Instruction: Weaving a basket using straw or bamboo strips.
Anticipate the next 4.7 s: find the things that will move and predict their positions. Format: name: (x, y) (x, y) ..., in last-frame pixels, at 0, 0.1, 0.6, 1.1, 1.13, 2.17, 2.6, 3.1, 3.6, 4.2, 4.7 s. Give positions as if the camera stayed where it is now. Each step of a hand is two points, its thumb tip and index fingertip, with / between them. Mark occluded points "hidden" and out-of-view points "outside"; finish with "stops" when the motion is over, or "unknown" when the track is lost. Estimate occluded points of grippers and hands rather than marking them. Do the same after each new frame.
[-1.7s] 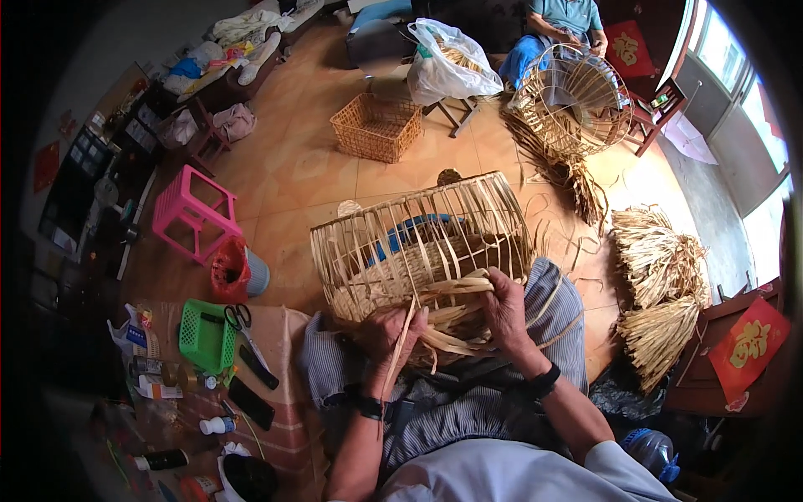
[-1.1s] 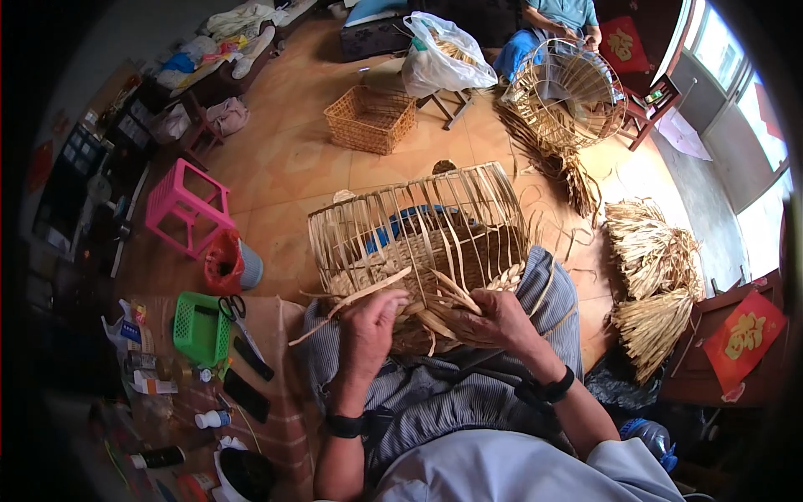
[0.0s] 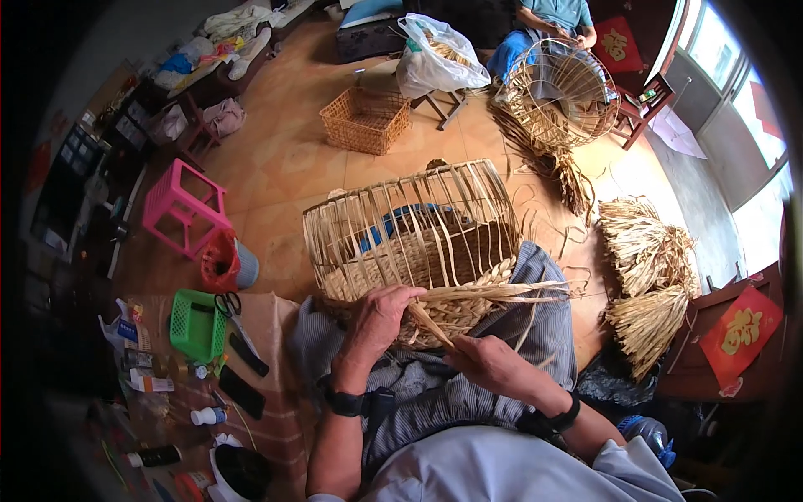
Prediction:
partly woven straw basket: (412, 254) (407, 255) (407, 255) (409, 253) (408, 252) (410, 249) (410, 250) (418, 243) (421, 236) stops
bunch of straw weaving strands: (464, 301) (462, 301) (475, 285) (464, 251) (461, 247) (451, 284) (432, 294) (449, 318) (485, 328) (472, 343) (469, 344)
left hand: (407, 300)/(420, 292) (403, 301)/(416, 292) (419, 310)/(423, 293) (419, 304)/(417, 289) (422, 305)/(417, 285) (437, 322)/(426, 293) (426, 314)/(419, 288) (404, 293)/(397, 285) (377, 287)/(373, 284) (367, 289)/(356, 295) (364, 297)/(355, 303)
right hand: (449, 365)/(457, 356) (463, 343)/(464, 353) (567, 260)/(533, 290) (448, 248)/(441, 259) (445, 243)/(439, 255) (455, 271)/(459, 260) (444, 309)/(458, 297) (463, 342)/(476, 356) (602, 300)/(593, 307) (522, 358)/(524, 357) (520, 360)/(522, 359)

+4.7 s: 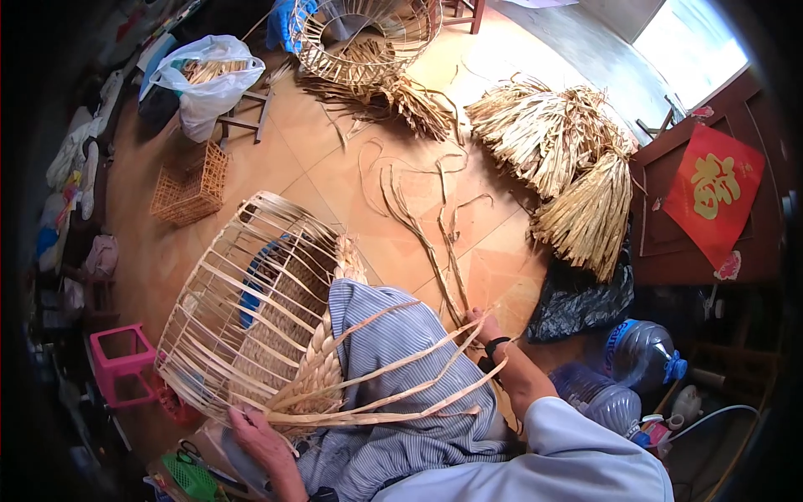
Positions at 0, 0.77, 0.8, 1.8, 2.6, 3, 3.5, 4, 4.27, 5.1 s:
partly woven straw basket: (257, 311) (243, 342) (239, 347) (239, 363) (235, 357) (235, 358) (241, 361) (237, 361) (238, 363) (240, 355)
bunch of straw weaving strands: (374, 383) (352, 385) (348, 389) (321, 378) (335, 391) (317, 372) (314, 384) (308, 400) (293, 378) (248, 320)
single long straw strip: (454, 270) (518, 262) (508, 265) (276, 474) (312, 497) outside outside outside hidden hidden
left hand: (247, 410)/(246, 415) (245, 410)/(235, 406) (244, 412)/(234, 407) (283, 384)/(271, 377) (284, 393)/(275, 390) (278, 393)/(279, 381) (282, 391)/(283, 379) (293, 405)/(282, 385) (292, 401)/(281, 382) (308, 388)/(269, 369)
right hand: (467, 322)/(469, 319) (525, 219)/(523, 201) (517, 225)/(514, 203) (294, 385)/(295, 373) (326, 376)/(318, 369) (332, 408)/(321, 391) (338, 436)/(337, 428) (302, 428)/(303, 437) (328, 364)/(308, 408) (235, 340)/(245, 342)

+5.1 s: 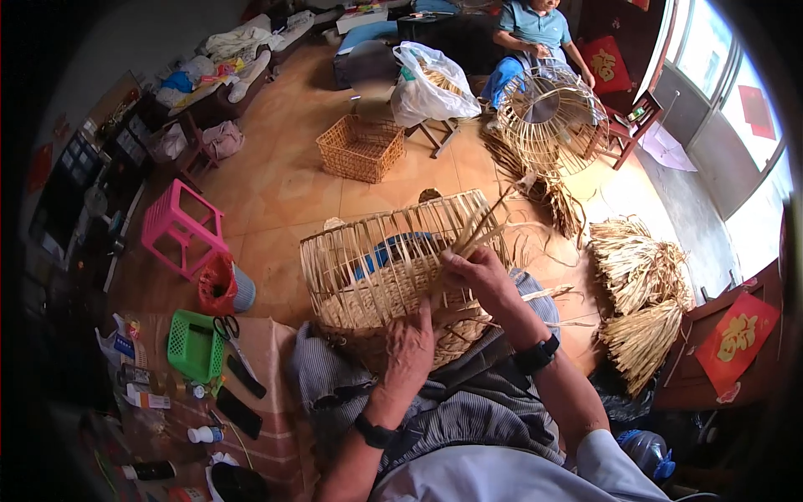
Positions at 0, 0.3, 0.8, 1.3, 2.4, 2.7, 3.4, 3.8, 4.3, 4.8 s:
bunch of straw weaving strands: (464, 248) (433, 251) (416, 290) (423, 295) (447, 316) (473, 323) (486, 323) (487, 322) (490, 288) (471, 249)
left hand: (438, 332)/(423, 299) (452, 335)/(424, 294) (458, 332)/(439, 312) (438, 323)/(433, 314) (414, 325)/(422, 307) (426, 323)/(437, 304) (437, 313)/(441, 305) (444, 333)/(448, 309) (446, 317)/(439, 310) (453, 326)/(436, 293)
right hand: (444, 255)/(440, 263) (424, 285)/(421, 275) (424, 292)/(432, 284) (448, 300)/(459, 287) (458, 318)/(480, 325) (523, 287)/(517, 310) (515, 326)/(508, 321) (495, 347)/(493, 355) (539, 296)/(526, 299) (451, 258)/(450, 261)

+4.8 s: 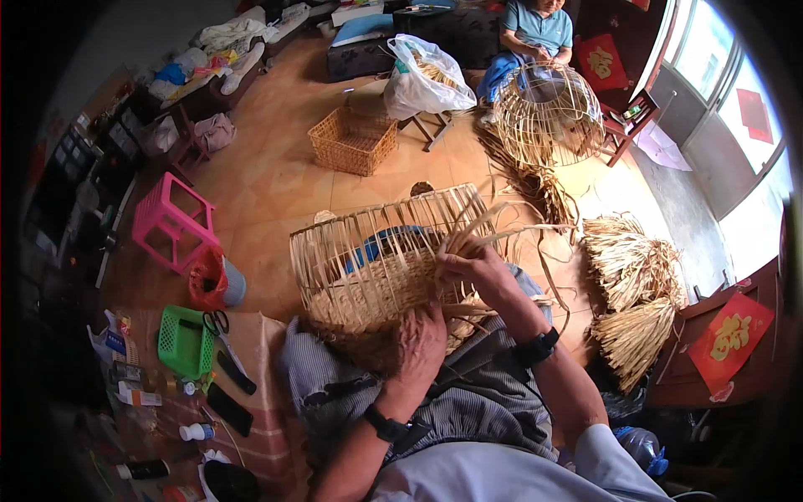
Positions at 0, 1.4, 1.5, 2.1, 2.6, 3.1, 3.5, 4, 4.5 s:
bunch of straw weaving strands: (464, 245) (436, 282) (438, 282) (458, 275) (449, 283) (430, 315) (435, 325) (461, 333) (457, 336)
left hand: (445, 322)/(428, 288) (457, 326)/(441, 302) (457, 325)/(440, 302) (451, 307)/(436, 317) (442, 310)/(428, 324) (401, 324)/(391, 329) (388, 330)/(400, 317) (384, 323)/(397, 313) (392, 316)/(403, 306)
right hand: (443, 253)/(443, 257) (476, 284)/(479, 281) (479, 284)/(481, 283) (491, 269)/(497, 277) (483, 281)/(485, 282) (455, 298)/(461, 282) (467, 292)/(464, 298) (580, 292)/(568, 292) (539, 324)/(544, 339)

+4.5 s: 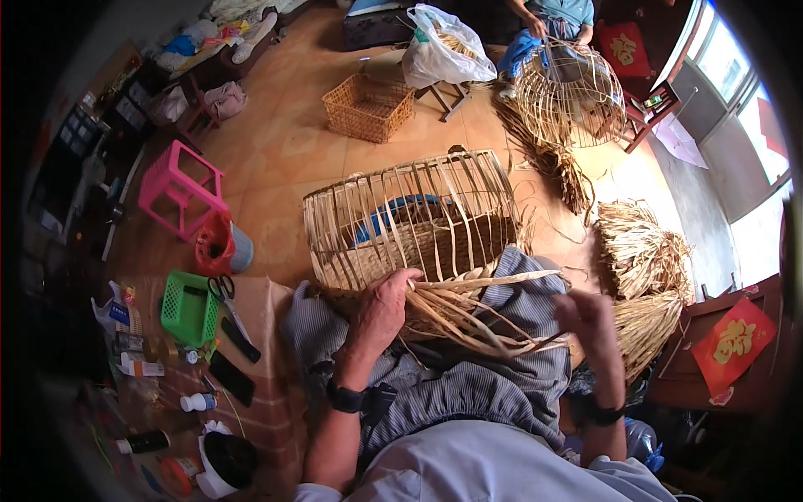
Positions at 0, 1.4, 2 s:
bunch of straw weaving strands: (470, 307) (480, 286) (434, 220)
left hand: (405, 283)/(416, 274) (417, 301)/(417, 280) (439, 300)/(415, 258)
right hand: (556, 300)/(559, 317) (582, 272)/(553, 293) (415, 222)/(416, 229)

